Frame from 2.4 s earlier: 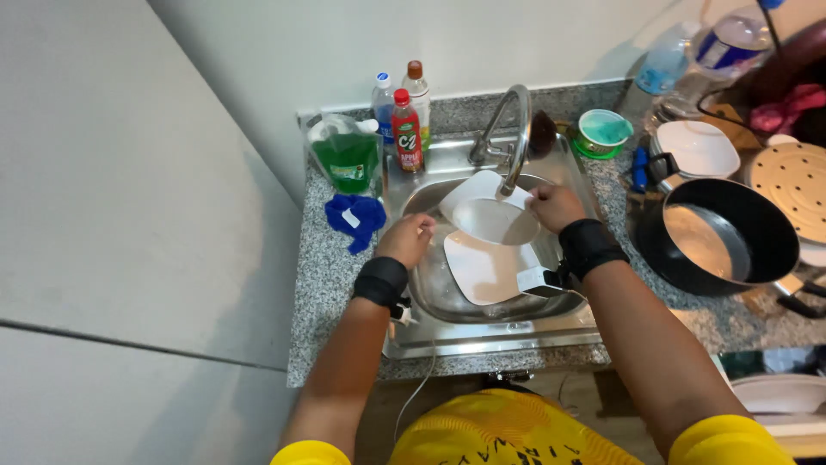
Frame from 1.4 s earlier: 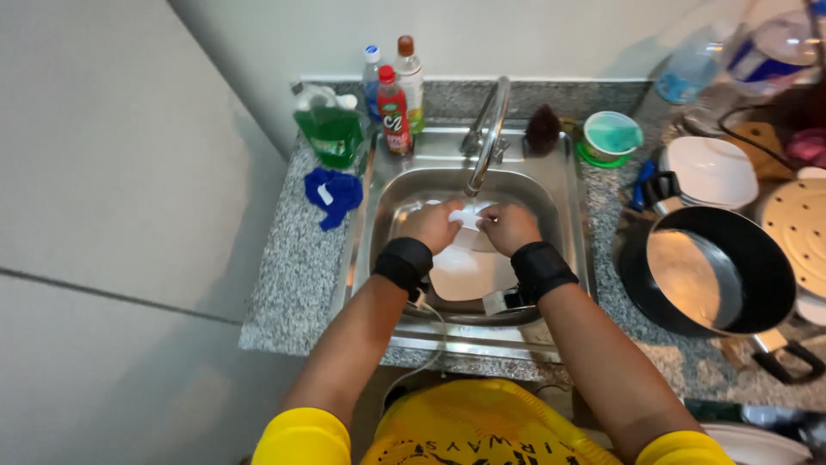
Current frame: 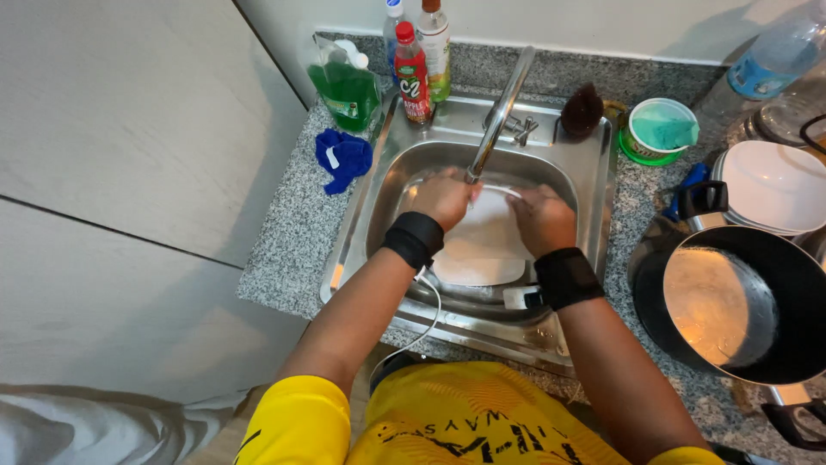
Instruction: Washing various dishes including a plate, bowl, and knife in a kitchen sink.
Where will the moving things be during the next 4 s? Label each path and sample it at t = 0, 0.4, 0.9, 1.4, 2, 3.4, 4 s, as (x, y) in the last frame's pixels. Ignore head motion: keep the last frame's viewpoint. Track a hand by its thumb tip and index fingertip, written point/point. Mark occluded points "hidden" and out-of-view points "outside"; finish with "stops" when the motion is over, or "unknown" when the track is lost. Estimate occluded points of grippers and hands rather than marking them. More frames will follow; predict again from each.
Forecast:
white square plate: (488, 217) (522, 210) (530, 212) (485, 226) (482, 219) (476, 224) (459, 219)
left hand: (473, 189)/(471, 193) (457, 186)/(455, 182) (461, 193)/(458, 189) (469, 185)/(462, 184) (481, 197)/(476, 194) (460, 192)/(458, 184) (446, 192)/(439, 188)
right hand: (512, 199)/(515, 192) (578, 206)/(579, 203) (590, 235)/(586, 235) (554, 252)/(556, 242) (496, 200)/(500, 196) (554, 228)/(554, 225) (535, 228)/(539, 224)

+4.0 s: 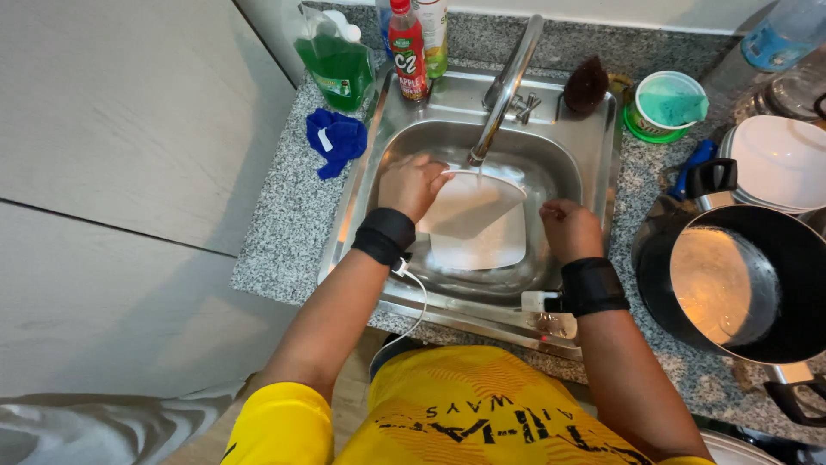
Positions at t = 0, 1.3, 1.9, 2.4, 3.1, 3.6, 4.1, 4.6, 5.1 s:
white square plate: (465, 204) (425, 201) (525, 202) (500, 211) (431, 296) (411, 336) (440, 356) outside outside
left hand: (451, 176)/(443, 172) (402, 176)/(392, 172) (496, 174)/(475, 172) (464, 192)/(460, 187) (372, 298)/(380, 285) (349, 339)/(358, 331) (376, 338)/(385, 331) outside outside
right hand: (543, 212)/(547, 207) (482, 189)/(482, 183) (576, 216)/(583, 209) (548, 222)/(550, 209) (504, 324)/(508, 289) (487, 375)/(487, 340) (500, 381)/(503, 350) outside outside

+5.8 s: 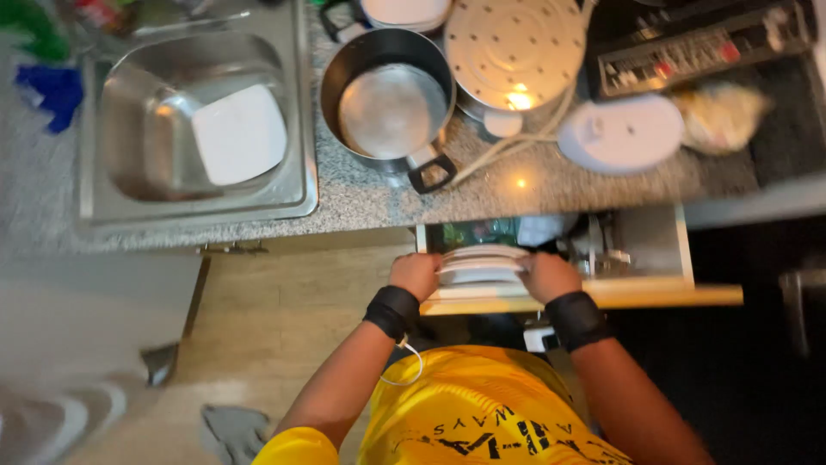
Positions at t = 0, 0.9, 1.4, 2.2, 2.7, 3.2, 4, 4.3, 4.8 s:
white square plate: (483, 267) (482, 253) (469, 258) stops
white square plate: (240, 134) (240, 134) (240, 134) (240, 134) (240, 134) (240, 134) (240, 134) (215, 146) (218, 146)
left hand: (436, 272)/(437, 270) (404, 326)/(401, 314) outside/(299, 452) (139, 432)/(128, 422) (131, 324)/(129, 304) (94, 274)/(101, 252) (81, 185)/(91, 163) (126, 170)/(140, 155) (138, 168)/(151, 153)
right hand: (517, 276)/(516, 264) (515, 254)/(515, 236) (359, 320)/(364, 293) (176, 312)/(171, 303) (181, 238)/(184, 226) (231, 195)/(243, 193) (275, 155)/(298, 161) (290, 160)/(297, 169) (292, 166)/(300, 176)

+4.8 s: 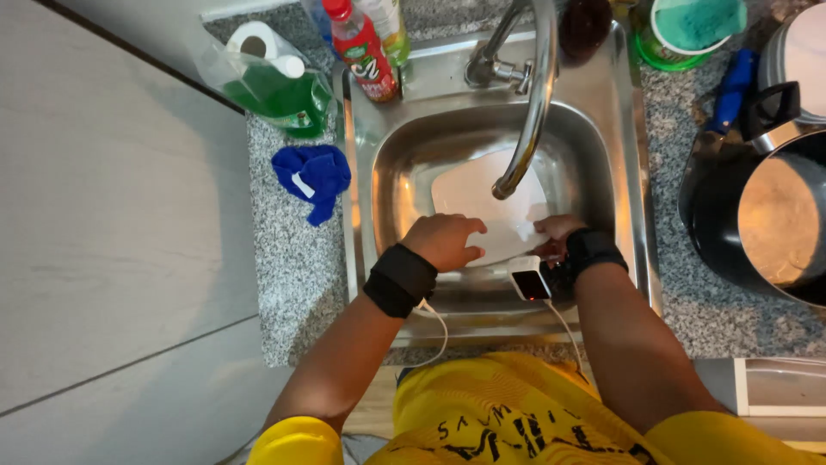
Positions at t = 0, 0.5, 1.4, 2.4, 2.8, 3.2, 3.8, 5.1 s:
white square plate: (490, 207) (458, 213) (476, 225) (501, 202) (497, 201) (494, 199) (498, 198) (508, 211)
left hand: (478, 253)/(481, 233) (452, 270)/(451, 244) (429, 266)/(439, 241) (493, 185)/(489, 183) (486, 187)/(484, 183) (483, 185)/(483, 180) (488, 184)/(486, 183) (489, 195)/(497, 185)
right hand: (536, 225)/(538, 236) (503, 233)/(498, 229) (508, 201)/(516, 194) (511, 183)/(512, 174) (503, 184)/(508, 176) (501, 183)/(508, 169) (508, 183)/(514, 175) (534, 205)/(537, 190)

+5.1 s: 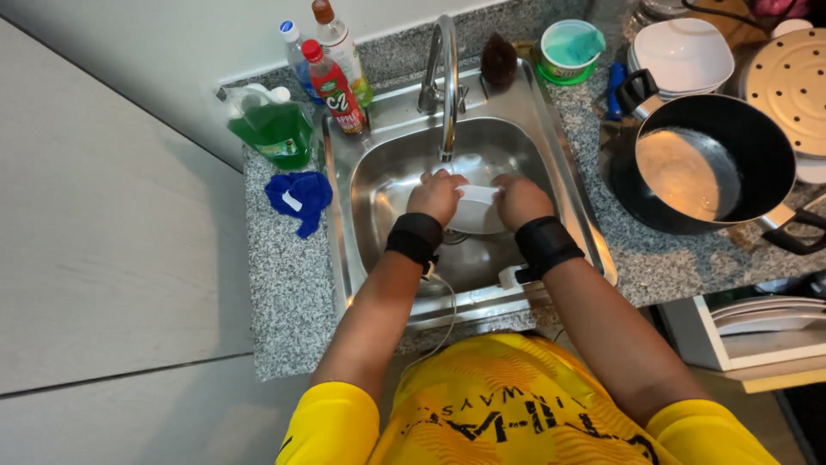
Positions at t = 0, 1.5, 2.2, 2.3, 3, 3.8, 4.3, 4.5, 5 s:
white square plate: (478, 208) (465, 202) (455, 203) (455, 204) (462, 201) (483, 201) (508, 202) (500, 194) (462, 202)
left hand: (459, 193)/(464, 185) (463, 180)/(461, 179) (448, 186)/(449, 185) (448, 186)/(448, 186) (457, 181)/(456, 184) (460, 188)/(453, 189) (469, 187)/(463, 185) (472, 173)/(469, 168) (460, 183)/(458, 182)
right hand: (496, 195)/(496, 186) (472, 181)/(474, 184) (458, 186)/(463, 188) (457, 187)/(463, 189) (465, 185)/(470, 186) (507, 188)/(511, 189) (561, 202)/(559, 193) (550, 199)/(547, 189) (469, 185)/(471, 183)

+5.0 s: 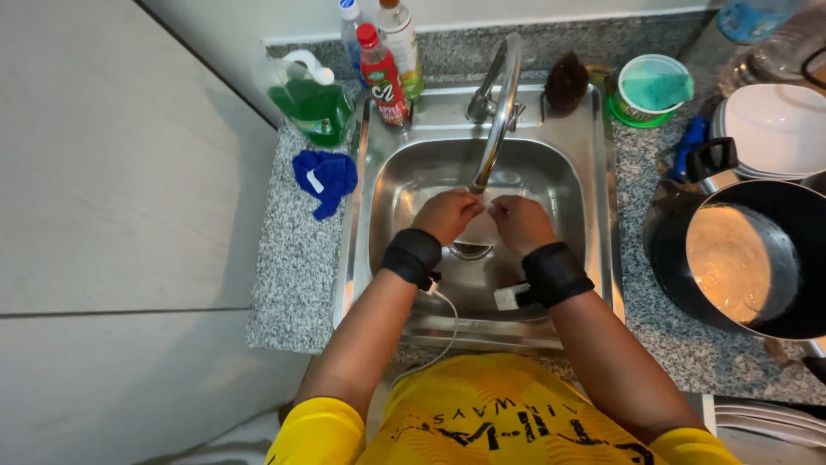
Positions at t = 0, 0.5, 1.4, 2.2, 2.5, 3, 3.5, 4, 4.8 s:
white square plate: (479, 226) (488, 223) (482, 222) (435, 289) (431, 331) (443, 368) outside outside outside
left hand: (481, 207)/(480, 203) (488, 204)/(485, 205) (482, 201)/(476, 197) (428, 282)/(435, 272) (428, 328)/(433, 318) (441, 369)/(448, 361) outside outside outside
right hand: (491, 210)/(494, 207) (497, 208)/(500, 205) (491, 205)/(495, 202) (450, 281)/(459, 269) (448, 328)/(460, 318) (463, 366)/(469, 353) outside outside outside

